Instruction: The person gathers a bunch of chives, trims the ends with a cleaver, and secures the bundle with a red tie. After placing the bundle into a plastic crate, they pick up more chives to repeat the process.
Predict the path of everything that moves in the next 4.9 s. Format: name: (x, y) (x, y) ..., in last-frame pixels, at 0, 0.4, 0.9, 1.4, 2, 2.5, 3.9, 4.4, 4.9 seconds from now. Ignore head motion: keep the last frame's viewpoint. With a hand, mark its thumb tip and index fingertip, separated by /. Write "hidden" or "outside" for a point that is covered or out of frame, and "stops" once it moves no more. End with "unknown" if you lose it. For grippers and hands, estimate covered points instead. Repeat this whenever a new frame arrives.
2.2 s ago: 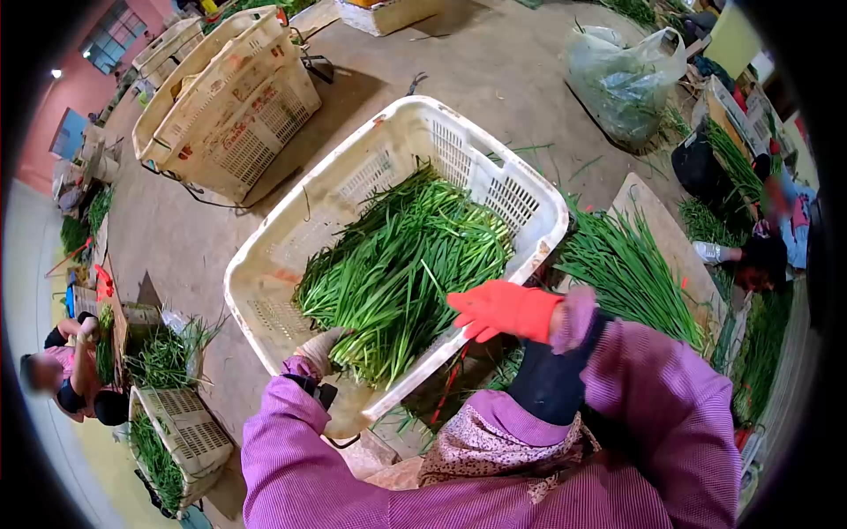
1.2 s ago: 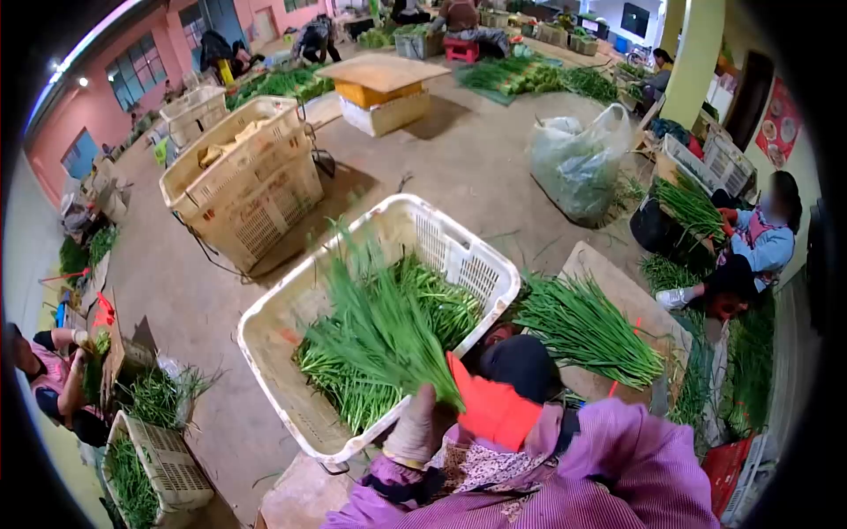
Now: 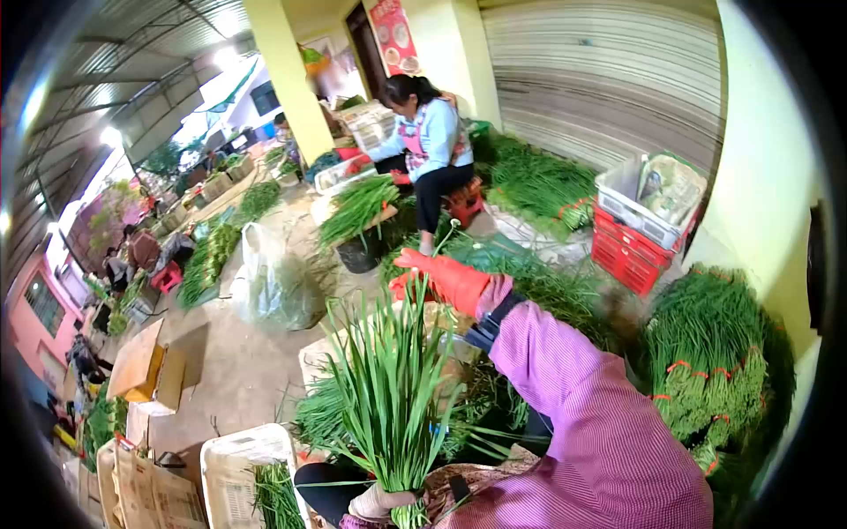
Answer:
bunch of green chives: (394, 417) (427, 416) (446, 407) (443, 392) (464, 410) (441, 407) (389, 399) (420, 327) (409, 333)
left hand: (412, 494)/(418, 463) (427, 491)/(445, 472) (441, 480)/(458, 461) (438, 457)/(462, 448) (445, 478)/(463, 468) (435, 461)/(456, 453) (408, 451)/(425, 446) (457, 398)/(440, 377) (438, 363)/(443, 352)
right hand: (409, 243)/(395, 259) (451, 240)/(456, 271) (477, 278)/(480, 304) (493, 263)/(484, 293) (539, 225)/(526, 248) (538, 179)/(535, 196) (517, 323)/(530, 301) (423, 373)/(423, 360) (418, 356)/(412, 318)

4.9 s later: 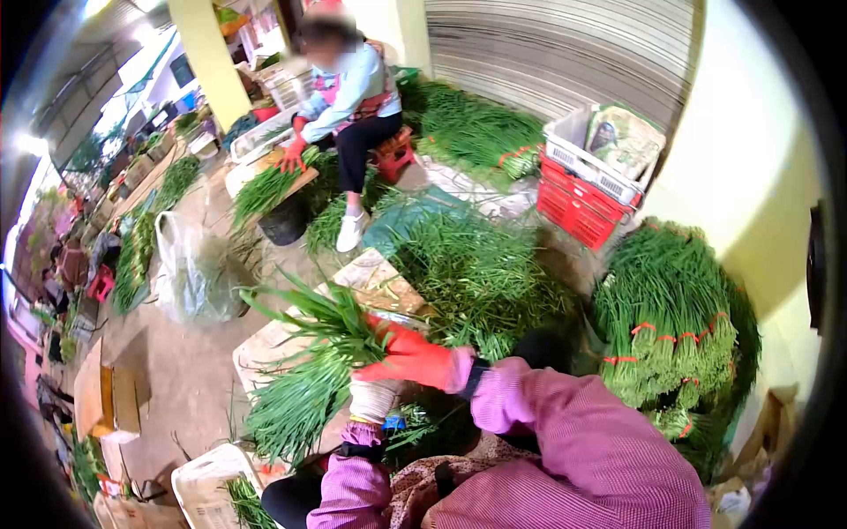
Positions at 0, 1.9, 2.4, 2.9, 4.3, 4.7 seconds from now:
bunch of green chives: (344, 331) (413, 414) (418, 420) (419, 428) (414, 443) (412, 442)
left hand: (384, 355)/(387, 339) (429, 473)/(426, 445) (407, 481)/(394, 454) (398, 478)/(385, 457) (412, 486)/(403, 463) (412, 486)/(400, 463)
right hand: (359, 371)/(344, 323) (430, 378)/(425, 348) (515, 256)/(502, 262) (495, 333)/(493, 324) (477, 352)/(470, 356) (447, 409)/(452, 380)

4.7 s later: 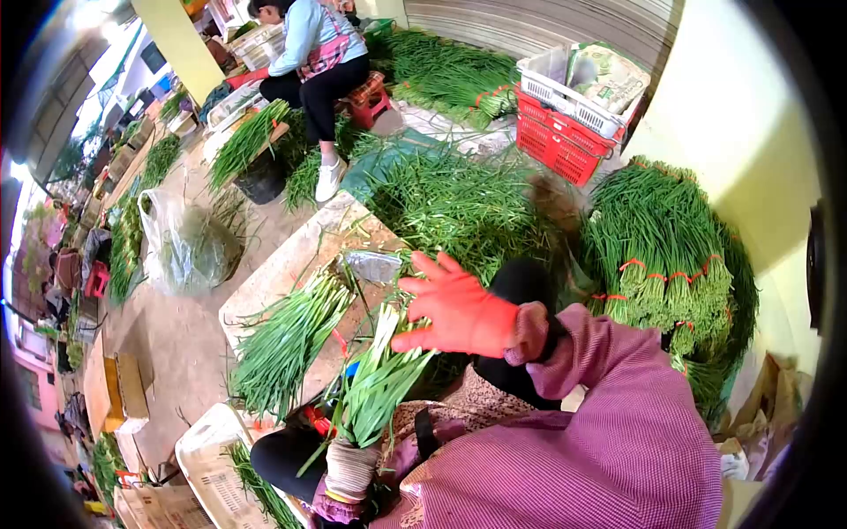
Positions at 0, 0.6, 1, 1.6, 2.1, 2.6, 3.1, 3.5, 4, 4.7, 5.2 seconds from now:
bunch of green chives: (381, 381) (378, 382) (381, 381) (391, 391) (391, 402) (389, 395) (387, 395) (388, 396) (388, 402) (391, 403) (398, 407)
left hand: (385, 429)/(370, 403) (382, 429)/(378, 407) (387, 431)/(385, 410) (370, 440)/(396, 454) (370, 433)/(403, 427) (399, 448)/(403, 423) (375, 440)/(399, 426) (384, 444)/(401, 425) (365, 432)/(398, 424) (381, 433)/(402, 417) (393, 444)/(393, 419)
right hand: (405, 340)/(412, 309) (445, 239)/(458, 226) (413, 312)/(418, 313) (385, 336)/(388, 311) (393, 361)/(402, 335) (408, 335)/(424, 316) (414, 336)/(422, 341) (409, 306)/(421, 302) (384, 360)/(405, 346) (387, 345)/(399, 345) (386, 361)/(410, 362)

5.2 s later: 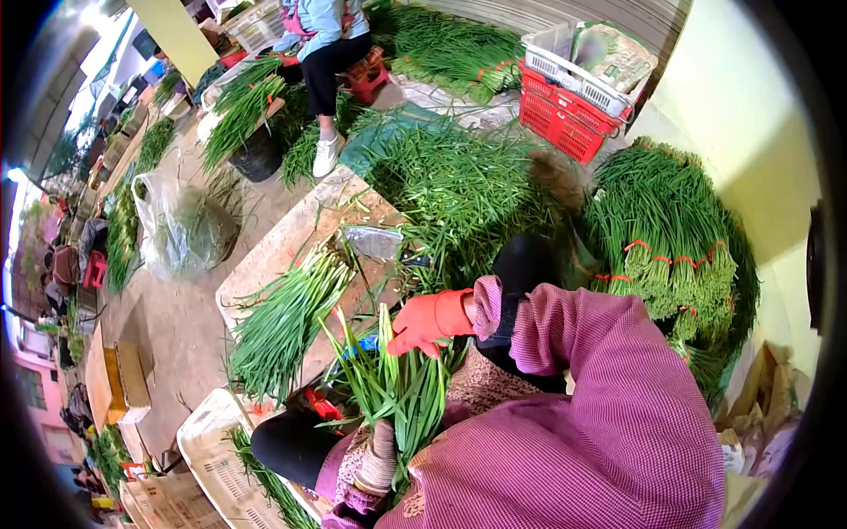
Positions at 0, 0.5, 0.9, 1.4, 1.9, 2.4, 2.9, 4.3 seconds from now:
bunch of green chives: (401, 390) (407, 383) (406, 381) (387, 380) (379, 379) (372, 380) (370, 382) (355, 383)
left hand: (397, 429)/(396, 402) (418, 436)/(413, 407) (410, 435)/(411, 406) (386, 434)/(403, 416) (383, 434)/(402, 415) (372, 432)/(394, 417) (379, 438)/(393, 411) (374, 444)/(385, 436)
right hand: (389, 342)/(414, 342) (407, 256)/(421, 258) (408, 322)/(402, 304) (405, 301)/(431, 286) (427, 236)/(447, 236) (444, 208)/(440, 220) (404, 361)/(409, 343) (424, 307)/(449, 288)

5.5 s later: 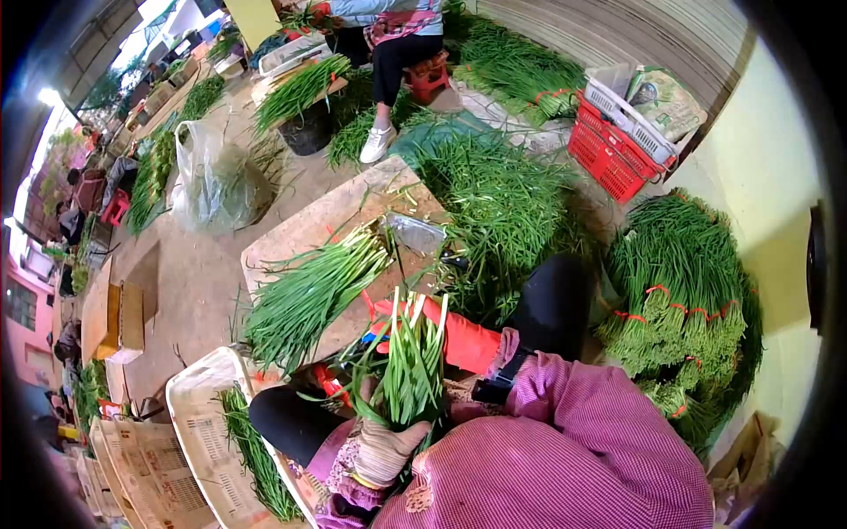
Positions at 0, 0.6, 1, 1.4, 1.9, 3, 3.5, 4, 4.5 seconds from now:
bunch of green chives: (410, 370) (418, 373) (466, 274) (386, 324) (396, 360) (359, 336) (312, 316) (197, 365) (259, 284)
left hand: (429, 418)/(370, 369) (411, 397)/(405, 367) (353, 429)/(338, 419) (440, 334)/(393, 298) (372, 348)/(401, 309) (317, 308)/(331, 288) (216, 332)/(227, 315) (139, 343)/(146, 336) (268, 278)/(254, 251)
right hand: (421, 292)/(376, 301) (393, 311)/(376, 308) (438, 198)/(436, 199) (344, 302)/(339, 285) (346, 203)/(329, 218) (351, 349)/(341, 266) (477, 252)/(478, 260) (417, 275)/(409, 273) (430, 322)/(438, 315)

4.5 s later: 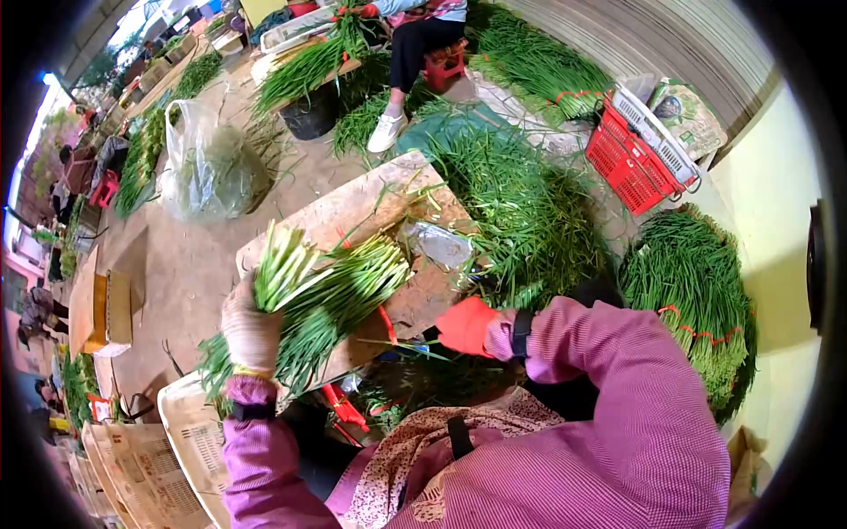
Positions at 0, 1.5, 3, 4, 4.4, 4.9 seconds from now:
bunch of green chives: (265, 307) (308, 296) (302, 302) (306, 309) (302, 314) (307, 307)
left hand: (275, 299)/(257, 268) (369, 295)/(340, 248) (369, 289)/(339, 250) (368, 302)/(344, 259) (379, 296)/(346, 262) (362, 294)/(347, 265)
right hand: (450, 340)/(458, 332) (367, 275)/(393, 276) (368, 265)/(371, 279) (374, 297)/(374, 313) (350, 241)/(357, 255) (389, 220)/(393, 221)

